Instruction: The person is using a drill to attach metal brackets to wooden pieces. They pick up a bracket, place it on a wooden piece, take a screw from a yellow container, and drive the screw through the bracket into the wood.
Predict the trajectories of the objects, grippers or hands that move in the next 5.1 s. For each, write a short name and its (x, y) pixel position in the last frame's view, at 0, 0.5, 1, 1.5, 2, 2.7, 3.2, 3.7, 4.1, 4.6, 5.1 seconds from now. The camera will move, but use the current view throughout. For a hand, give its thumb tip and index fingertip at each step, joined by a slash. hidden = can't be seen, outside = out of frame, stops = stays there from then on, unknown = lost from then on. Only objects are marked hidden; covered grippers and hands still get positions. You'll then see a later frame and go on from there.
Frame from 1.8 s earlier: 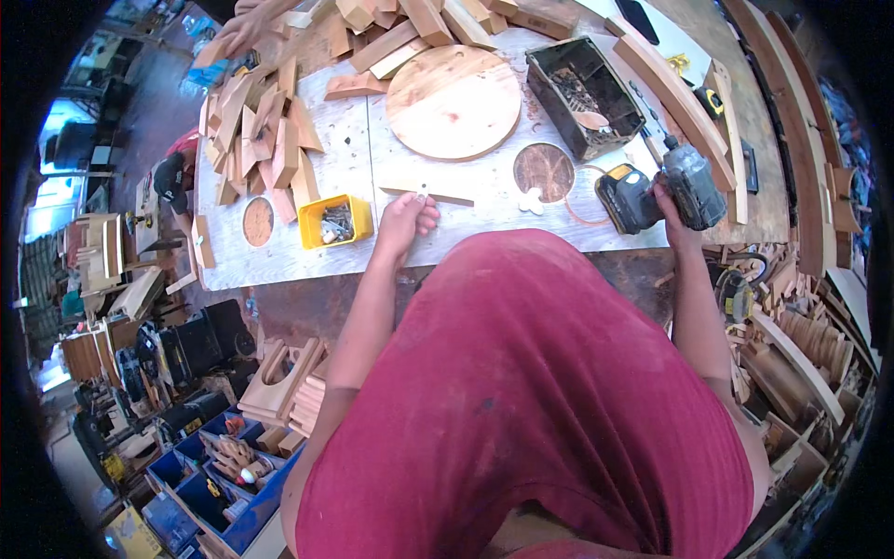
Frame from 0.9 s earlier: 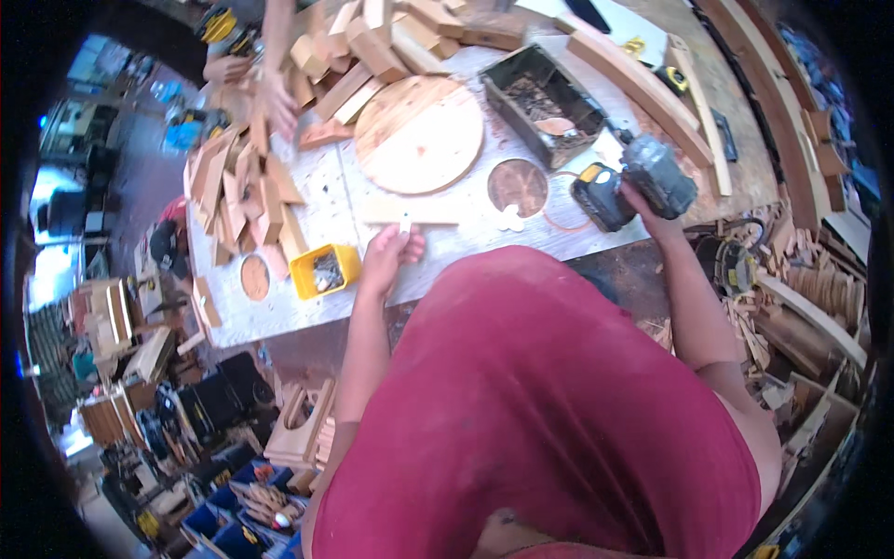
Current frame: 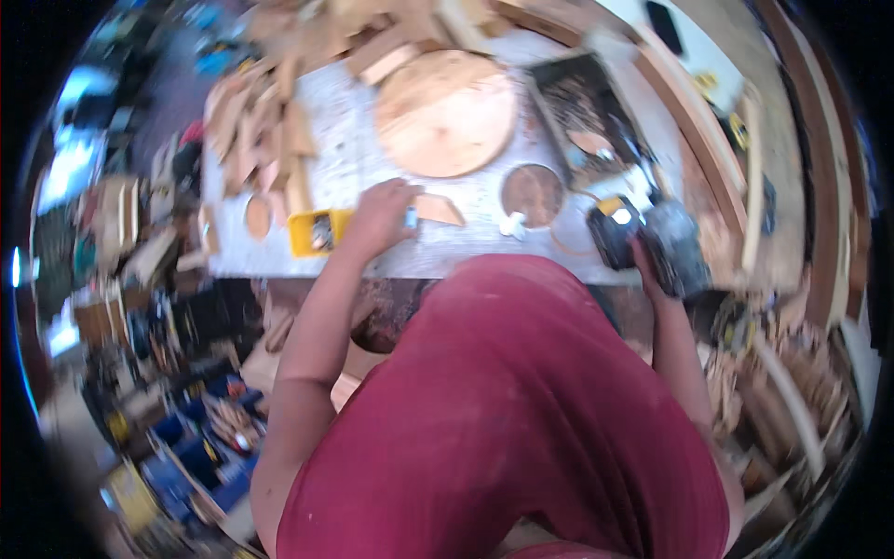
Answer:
angled wooden piece with bracket: (419, 210) (340, 187) (225, 214) (219, 191) (220, 237) stops
angled wooden piece: hidden hidden hidden hidden (442, 226) (440, 221) (460, 213) (458, 212) (464, 214) (459, 215) (437, 228)
small metal bracket: hidden hidden hidden hidden (516, 221) (477, 215) (448, 211) (459, 194) (460, 198) (449, 205) (439, 210)
left hand: (407, 231)/(417, 189) (348, 226)/(321, 191) (232, 211)/(205, 212) (218, 210)/(202, 204) (431, 239)/(430, 206) (433, 226)/(427, 209) (444, 222)/(448, 200) (447, 201)/(448, 197) (453, 201)/(448, 199) (444, 196)/(444, 195) (431, 248)/(427, 217)
right hand: (631, 242)/(639, 234) (664, 221)/(668, 210) (686, 226)/(685, 217) (648, 263)/(652, 275) (521, 227)/(522, 209) (459, 204)/(463, 201) (461, 212)/(451, 205) (465, 199)/(467, 188) (466, 197)/(470, 189) (452, 201)/(455, 195) (443, 211)/(439, 200)

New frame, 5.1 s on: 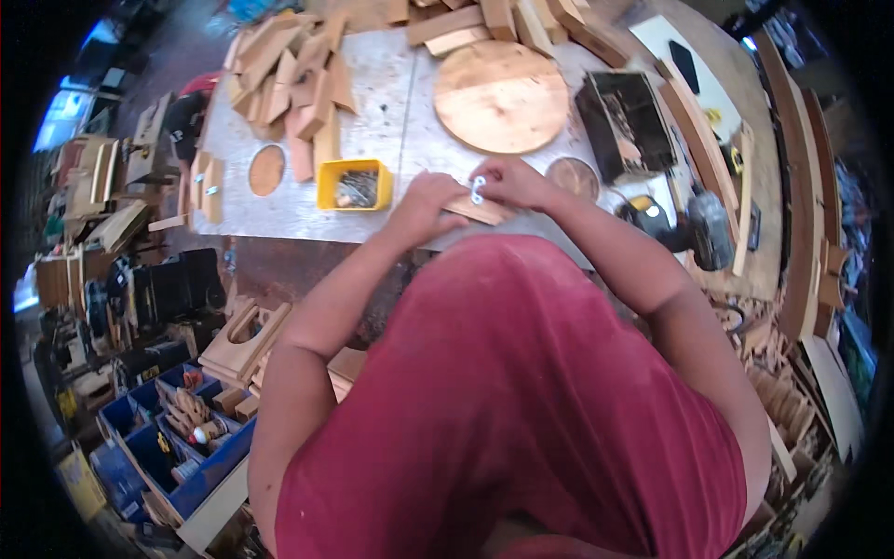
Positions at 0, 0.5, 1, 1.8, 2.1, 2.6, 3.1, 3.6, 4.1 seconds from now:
cordless drill: (687, 232) (687, 232) (687, 232) (687, 232) (687, 232) (677, 228) (666, 264) (609, 259) (594, 196)
angled wooden piece: (474, 208) (470, 209) (470, 210) (492, 211) (492, 211) (492, 211) (492, 211) (492, 211) (481, 210)
dark screw: hidden hidden hidden hidden hidden hidden (548, 172) (492, 201) (474, 199)
left hand: (463, 228)/(464, 196) (466, 221)/(461, 192) (467, 222)/(461, 194) (618, 108)/(619, 102) (594, 108)/(594, 106) (587, 113)/(590, 121) (535, 164)/(541, 165) (475, 197)/(488, 198) (453, 201)/(482, 191)
right hand: (480, 193)/(475, 182) (471, 195)/(471, 185) (471, 204)/(473, 191) (630, 296)/(632, 302) (662, 308)/(662, 305) (639, 238)/(646, 211) (637, 285)/(632, 252) (599, 291)/(592, 253) (593, 227)/(580, 213)

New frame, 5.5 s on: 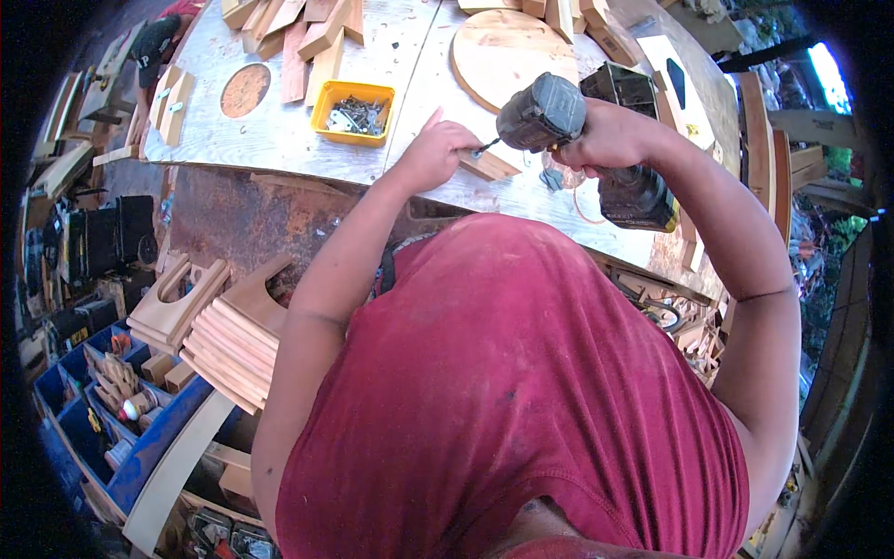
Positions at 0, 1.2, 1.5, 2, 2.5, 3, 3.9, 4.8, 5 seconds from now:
cordless drill: (566, 129) (543, 134) (531, 137) (509, 134) (518, 133) (552, 150) (573, 135) (574, 164) (572, 151)
angled wooden piece: (485, 164) (489, 165) (487, 165) (484, 161) (482, 161) (474, 157) (181, 29) (188, 44) (188, 44)
small metal bracket: (476, 154) hidden hidden (481, 157) (481, 157) (343, 81) (171, 33) (183, 39) (183, 39)
pile of wooden pieces: (300, 25) (300, 25) (300, 25) (300, 25) (300, 25) (300, 25) (300, 25) outside outside
left hand: (451, 150)/(476, 146) (455, 157)/(478, 150) (457, 157)/(480, 150) (465, 169)/(470, 137) (464, 169)/(469, 137) (461, 165)/(468, 137) (184, 37)/(171, 47) outside outside
right hand: (565, 160)/(559, 153) (560, 169)/(543, 147) (558, 173)/(537, 148) (550, 172)/(531, 143) (559, 172)/(536, 147) (560, 167)/(536, 139) (582, 212)/(588, 175) (566, 246)/(579, 209) (569, 236)/(579, 202)

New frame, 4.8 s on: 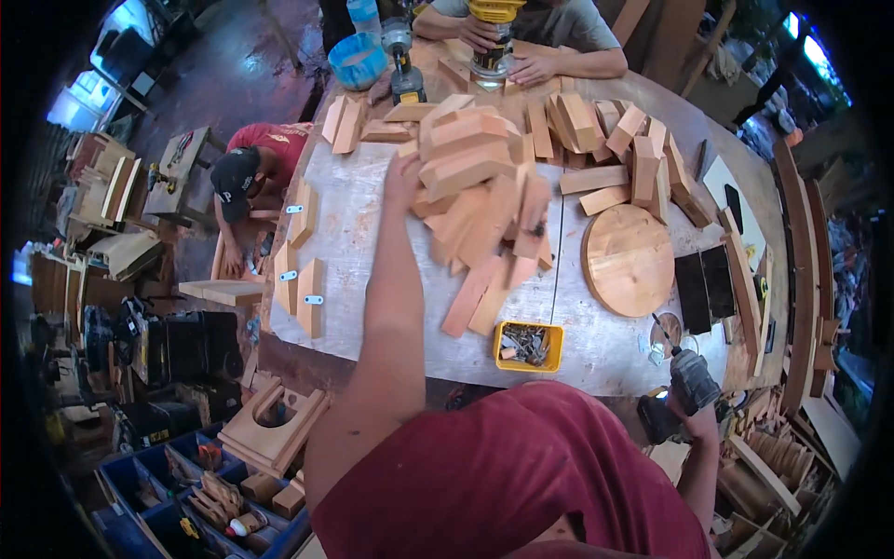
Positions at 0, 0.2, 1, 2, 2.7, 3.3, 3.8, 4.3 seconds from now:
cordless drill: (689, 390) (688, 383) (678, 379) (728, 402) (752, 369) stops
pinkish angled wooden piece: hidden hidden hidden (544, 190) (604, 351) (591, 353) (598, 352) (598, 358)
small metal bracket: hidden hidden hidden hidden hidden (658, 354) (652, 346) (622, 364)
pile of wooden pieces: (478, 189) (501, 190) (500, 208) stops
left hand: (421, 165)/(418, 153) (449, 164)/(446, 155) (364, 136)/(341, 119) (516, 184)/(520, 175) (582, 373)/(579, 348) (591, 362)/(590, 339) (589, 368)/(583, 344) (590, 371)/(587, 348)
right hand: (668, 409)/(677, 378) (670, 400)/(676, 372) (660, 415)/(667, 381) (687, 409)/(697, 388) (714, 364)/(718, 346) (636, 348)/(639, 338) (629, 333)/(629, 328) (596, 342)/(596, 334)

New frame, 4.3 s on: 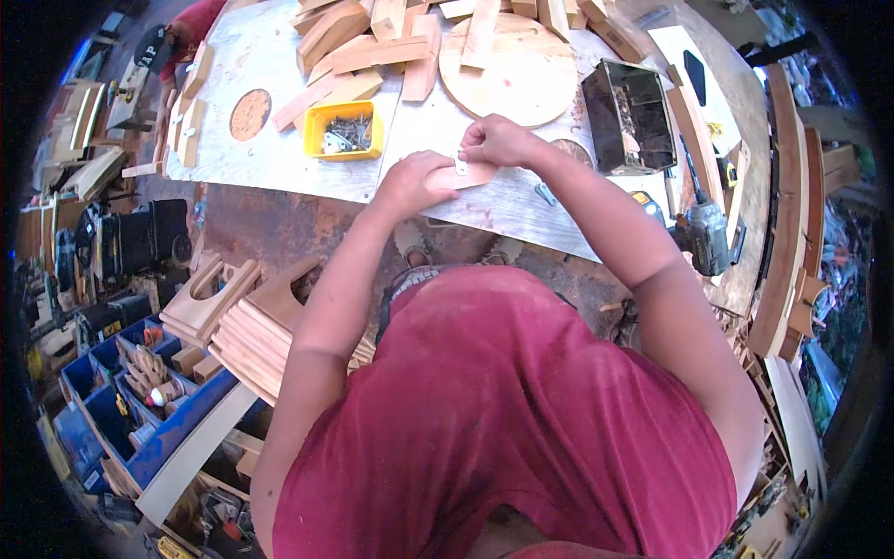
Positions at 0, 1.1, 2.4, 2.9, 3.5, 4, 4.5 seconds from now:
pinkish angled wooden piece: (460, 176) (445, 183) (438, 173) stops
left hand: (453, 196)/(450, 167) (444, 196)/(439, 167) (294, 301)/(343, 260) (421, 262)/(425, 242) (511, 222)/(517, 215) (504, 197)/(504, 188) (483, 195)/(485, 191)
right hand: (462, 159)/(467, 154) (451, 180)/(455, 153) (623, 117)/(629, 119) (545, 217)/(545, 208) (592, 293)/(588, 286) (589, 340)/(570, 326) (652, 267)/(680, 250)

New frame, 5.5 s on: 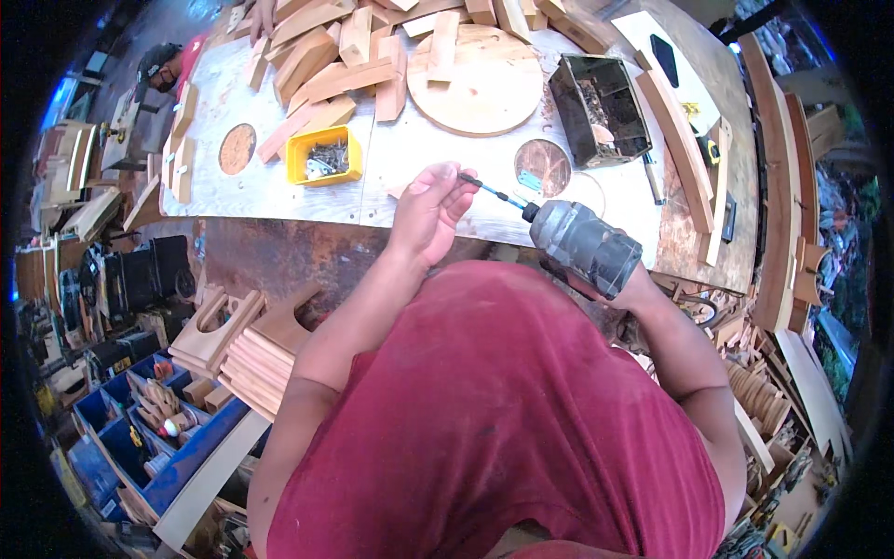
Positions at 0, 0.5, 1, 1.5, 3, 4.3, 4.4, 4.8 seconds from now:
cordless drill: (584, 249) (573, 245) (530, 173) (482, 151) (470, 153) (474, 164) (475, 164) (489, 156)
pinkish angled wooden piece: (400, 191) (400, 191) (451, 184) (457, 181) (459, 183) (472, 189) stops
dark screw: (468, 179) (463, 198) (443, 180) (447, 174) (449, 179) (455, 184) stops
left hand: (447, 171)/(454, 167) (444, 193)/(449, 191) (423, 194)/(437, 181) (422, 192)/(436, 177) (427, 193)/(428, 167) (437, 205)/(436, 179) stops
right hand: (561, 278)/(560, 248) (565, 279)/(559, 240) (531, 203)/(518, 169) (506, 178)/(500, 157) (497, 172)/(500, 159) (510, 187)/(487, 165) (514, 187)/(493, 166) (528, 186)/(508, 152)

